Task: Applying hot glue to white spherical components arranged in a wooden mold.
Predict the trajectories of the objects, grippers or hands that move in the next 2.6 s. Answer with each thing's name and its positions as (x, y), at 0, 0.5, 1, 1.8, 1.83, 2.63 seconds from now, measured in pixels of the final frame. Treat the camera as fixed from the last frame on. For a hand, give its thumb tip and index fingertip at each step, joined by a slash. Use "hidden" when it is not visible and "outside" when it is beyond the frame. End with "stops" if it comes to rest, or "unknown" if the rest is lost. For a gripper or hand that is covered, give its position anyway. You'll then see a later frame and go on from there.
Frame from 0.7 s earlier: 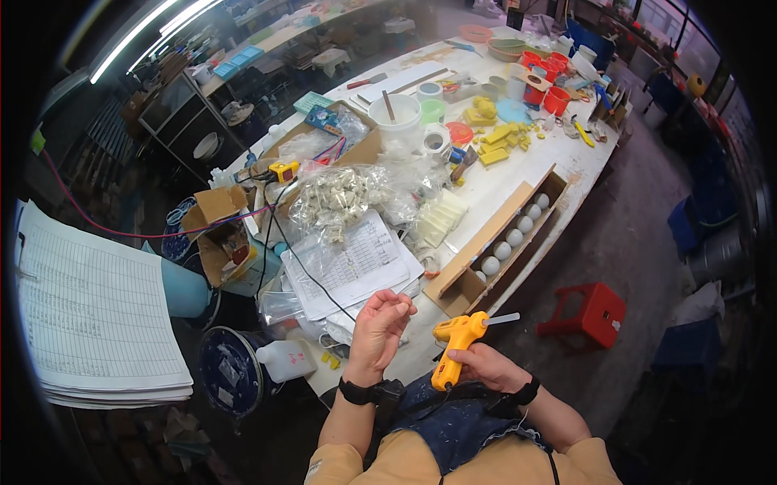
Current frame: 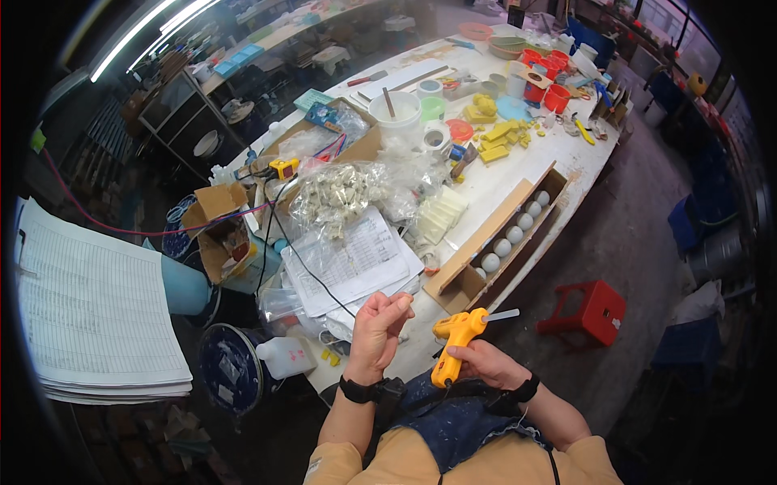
left hand: (402, 304)/(386, 310) (385, 318)/(385, 314) (371, 382)/(382, 370) (474, 429)/(477, 426) (470, 428)/(475, 425) (478, 422)/(478, 406)
right hand: (450, 347)/(441, 354) (446, 345)/(439, 354) (449, 347)/(445, 353) (466, 343)/(462, 347) (466, 342)/(462, 347) (455, 352)/(452, 355)

